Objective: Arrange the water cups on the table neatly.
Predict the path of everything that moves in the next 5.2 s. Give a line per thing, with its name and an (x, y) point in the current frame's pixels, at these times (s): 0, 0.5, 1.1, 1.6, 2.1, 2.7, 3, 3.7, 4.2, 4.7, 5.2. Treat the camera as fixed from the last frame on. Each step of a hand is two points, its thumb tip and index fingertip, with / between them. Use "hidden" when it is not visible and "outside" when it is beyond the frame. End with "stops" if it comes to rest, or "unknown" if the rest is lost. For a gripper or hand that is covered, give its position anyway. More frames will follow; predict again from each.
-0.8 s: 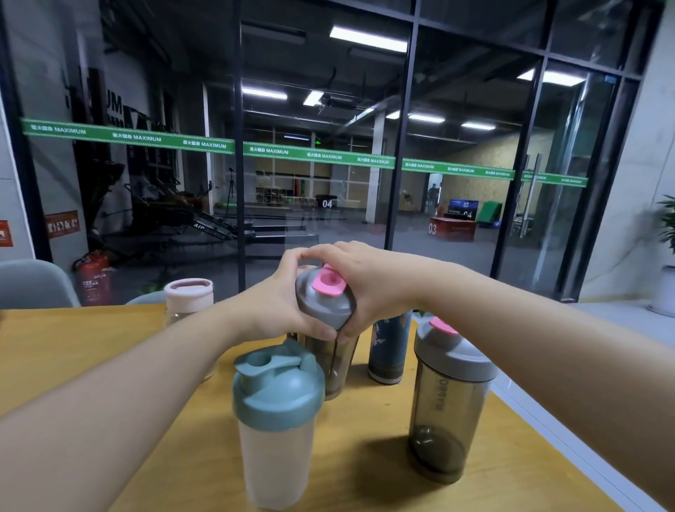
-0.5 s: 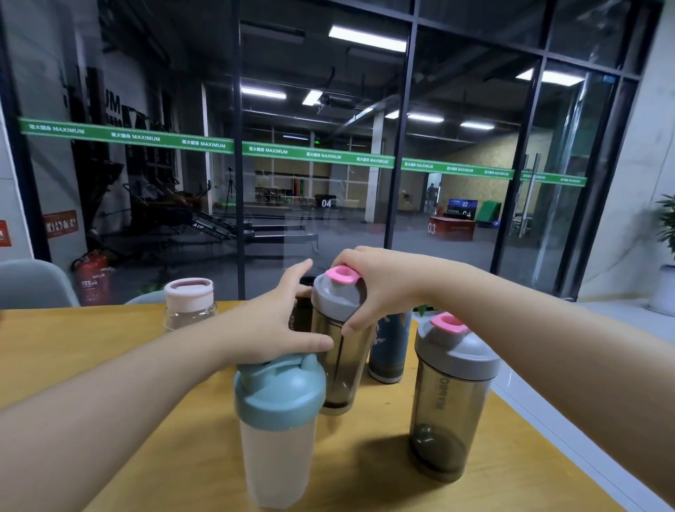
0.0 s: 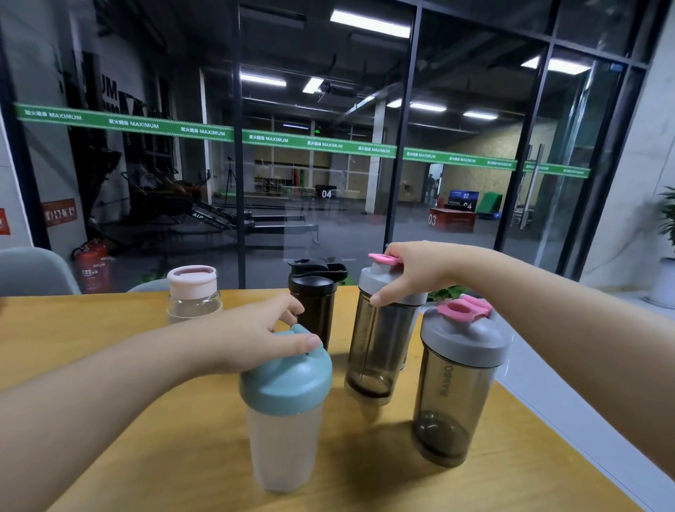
smoky shaker bottle with gray lid and pink cap: (382, 330) (403, 345) (415, 351) stops
frosted shaker bottle with teal lid: (285, 410) (285, 410) (287, 409) (332, 399) (353, 411) (368, 426) stops
black sport bottle: (313, 304) (313, 304) (313, 304) (313, 304) (313, 304) (313, 304) (313, 304) (324, 311) (330, 323) (330, 326) (318, 325)
left hand: (322, 335)/(310, 307) (317, 353)/(303, 327) (316, 343)/(289, 342) (360, 339)/(334, 331) (366, 355)/(348, 345) (395, 358)/(365, 355) (326, 286)/(314, 264) (325, 300)/(305, 256) (334, 307)/(311, 271) (335, 310)/(313, 270) (324, 304)/(305, 257)
right hand: (367, 299)/(385, 273) (386, 318)/(404, 289) (405, 331)/(420, 285) (405, 326)/(425, 287) (381, 292)/(391, 267) (389, 283)/(406, 286) (393, 281)/(407, 282) (400, 282)/(404, 282) (399, 285)/(402, 276) (398, 288)/(402, 279) (397, 291)/(403, 277)

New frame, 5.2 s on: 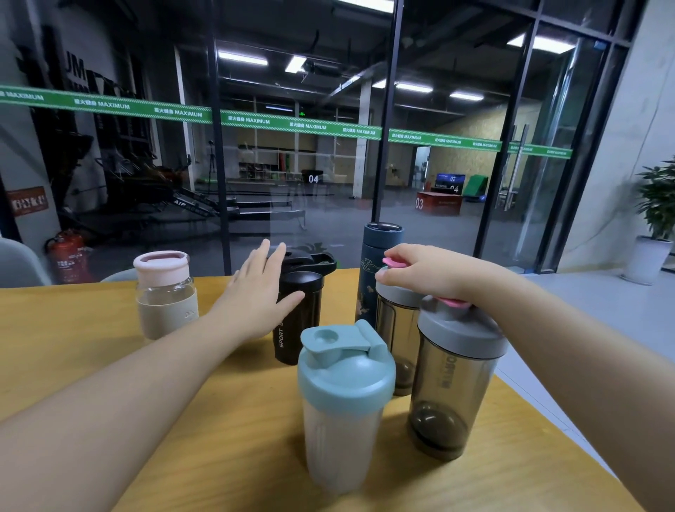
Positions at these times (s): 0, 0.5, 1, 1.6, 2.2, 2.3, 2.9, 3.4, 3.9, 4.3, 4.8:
clear bottle with pale pink lid and sleeve: (168, 304) (168, 304) (181, 310) (200, 310) (214, 312) (214, 313) (214, 334) (275, 348) (298, 349) (311, 344) (313, 352)
left hand: (301, 287)/(281, 238) (223, 292)/(206, 245) (189, 311)/(172, 266) (222, 283)/(207, 256) (228, 282)/(223, 260) (230, 288)/(207, 247) (224, 301)/(207, 295) (290, 318)/(289, 294) (327, 321)/(318, 301) (343, 318)/(334, 298) (328, 290)/(336, 299)
right hand: (373, 271)/(381, 256) (371, 266)/(370, 225) (373, 269)/(369, 231) (373, 267)/(371, 232) (373, 268)/(373, 231) (374, 267)/(373, 232) (381, 268)/(377, 247) (391, 265)/(377, 252) (390, 266)/(376, 251) (392, 256)/(383, 257) (437, 207)/(407, 231)

